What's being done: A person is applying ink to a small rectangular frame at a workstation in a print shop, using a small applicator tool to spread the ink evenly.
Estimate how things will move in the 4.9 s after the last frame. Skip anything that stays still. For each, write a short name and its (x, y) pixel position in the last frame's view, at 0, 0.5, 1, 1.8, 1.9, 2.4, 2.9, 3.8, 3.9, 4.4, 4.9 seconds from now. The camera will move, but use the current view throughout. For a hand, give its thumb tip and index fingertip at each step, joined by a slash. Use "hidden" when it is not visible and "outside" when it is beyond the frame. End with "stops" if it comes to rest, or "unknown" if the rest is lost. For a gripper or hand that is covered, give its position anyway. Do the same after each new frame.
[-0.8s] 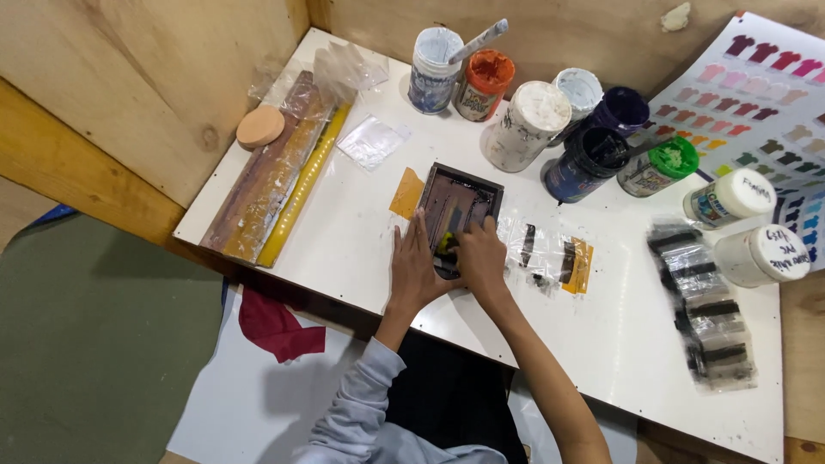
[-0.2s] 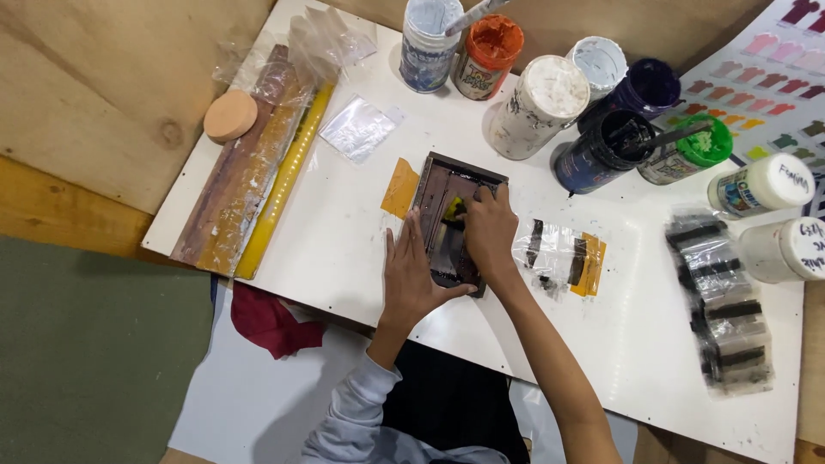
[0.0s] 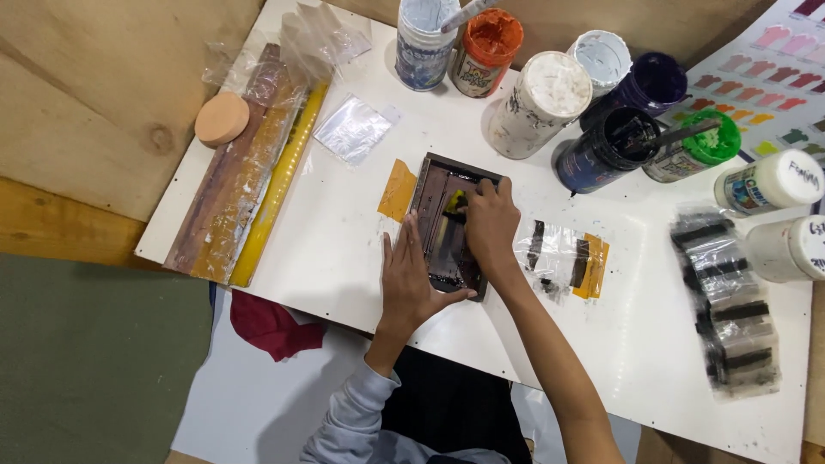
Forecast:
small yellow squeegee: (459, 202) (465, 184) (457, 205) (442, 239) (439, 249) (454, 243) (447, 267) (446, 222) (447, 214) (456, 185) (460, 173)
left hand: (476, 294)/(414, 216) (479, 293)/(416, 216) (478, 294)/(415, 216) (463, 292)/(416, 218) (456, 288)/(415, 218) (470, 291)/(414, 218) (465, 290)/(417, 217) (467, 292)/(414, 218) (472, 293)/(413, 217) stops
right hand: (462, 210)/(469, 199) (473, 189)/(479, 178) (481, 184)/(480, 180) (455, 249)/(447, 242) (452, 259)/(445, 254) (470, 249)/(464, 240) (455, 276)/(453, 264) (459, 221)/(462, 223) (459, 214)/(465, 219) (462, 195)/(469, 181) (464, 184)/(473, 169)

